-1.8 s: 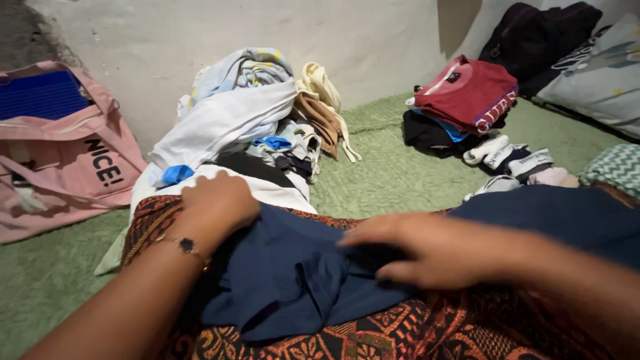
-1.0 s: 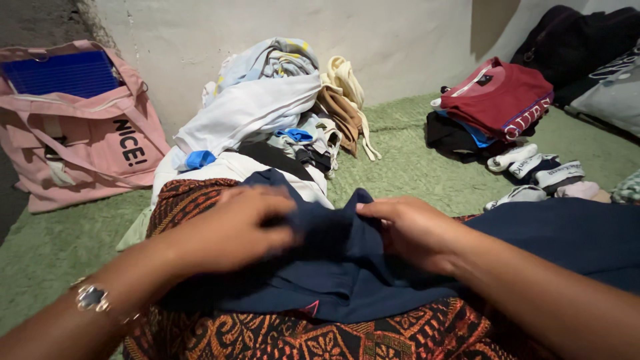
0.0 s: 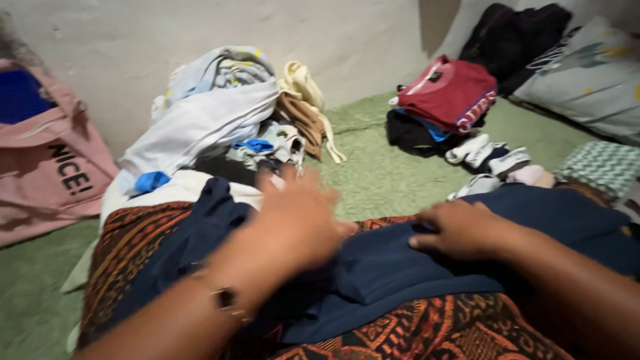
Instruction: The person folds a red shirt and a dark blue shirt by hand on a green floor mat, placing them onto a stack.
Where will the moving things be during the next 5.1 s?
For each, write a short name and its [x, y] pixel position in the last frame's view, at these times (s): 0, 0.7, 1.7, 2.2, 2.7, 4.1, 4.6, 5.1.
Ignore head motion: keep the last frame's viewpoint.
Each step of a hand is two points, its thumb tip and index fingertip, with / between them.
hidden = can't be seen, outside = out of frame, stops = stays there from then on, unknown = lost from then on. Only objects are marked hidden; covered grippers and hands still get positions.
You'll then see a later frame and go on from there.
dark blue garment with pink logo: [375, 268] [362, 261] [323, 270] [291, 255] [306, 269] [269, 268] [271, 267] [225, 254]
left hand: [350, 229]/[325, 197] [581, 281]/[498, 214] outside/[522, 300] [500, 248]/[480, 255] [469, 282]/[444, 236] [383, 255]/[350, 261] [244, 157]/[259, 206] [181, 206]/[171, 204]
right hand: [415, 245]/[418, 224] [529, 213]/[571, 198] [466, 253]/[468, 227] [457, 265]/[439, 237] [479, 250]/[481, 209] [399, 263]/[400, 233] [272, 226]/[263, 177] [330, 272]/[244, 246]

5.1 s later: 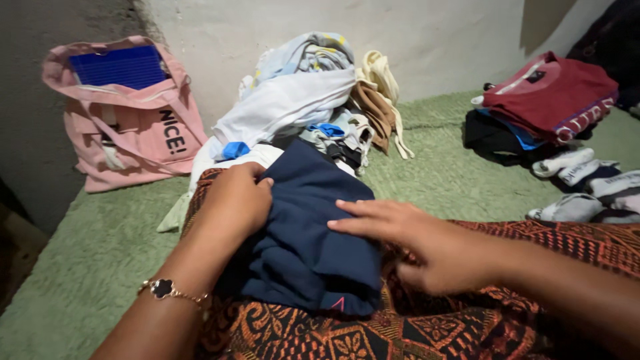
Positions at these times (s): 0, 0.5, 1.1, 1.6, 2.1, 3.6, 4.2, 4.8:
dark blue garment with pink logo: [305, 230] [329, 232] [381, 191] [495, 183] [501, 177] [516, 194] stops
left hand: [272, 179]/[262, 176] [284, 231]/[309, 200] [314, 120]/[347, 160] [469, 169]/[465, 183] [480, 161]/[481, 149] [460, 218]/[463, 198] [391, 184]/[386, 169] [288, 131]/[284, 108]
right hand: [408, 269]/[330, 226] [362, 256]/[311, 250] [439, 188]/[414, 181] [535, 186]/[521, 183] [530, 195]/[532, 191] [504, 234]/[533, 206] [504, 245]/[511, 210] [403, 164]/[402, 125]

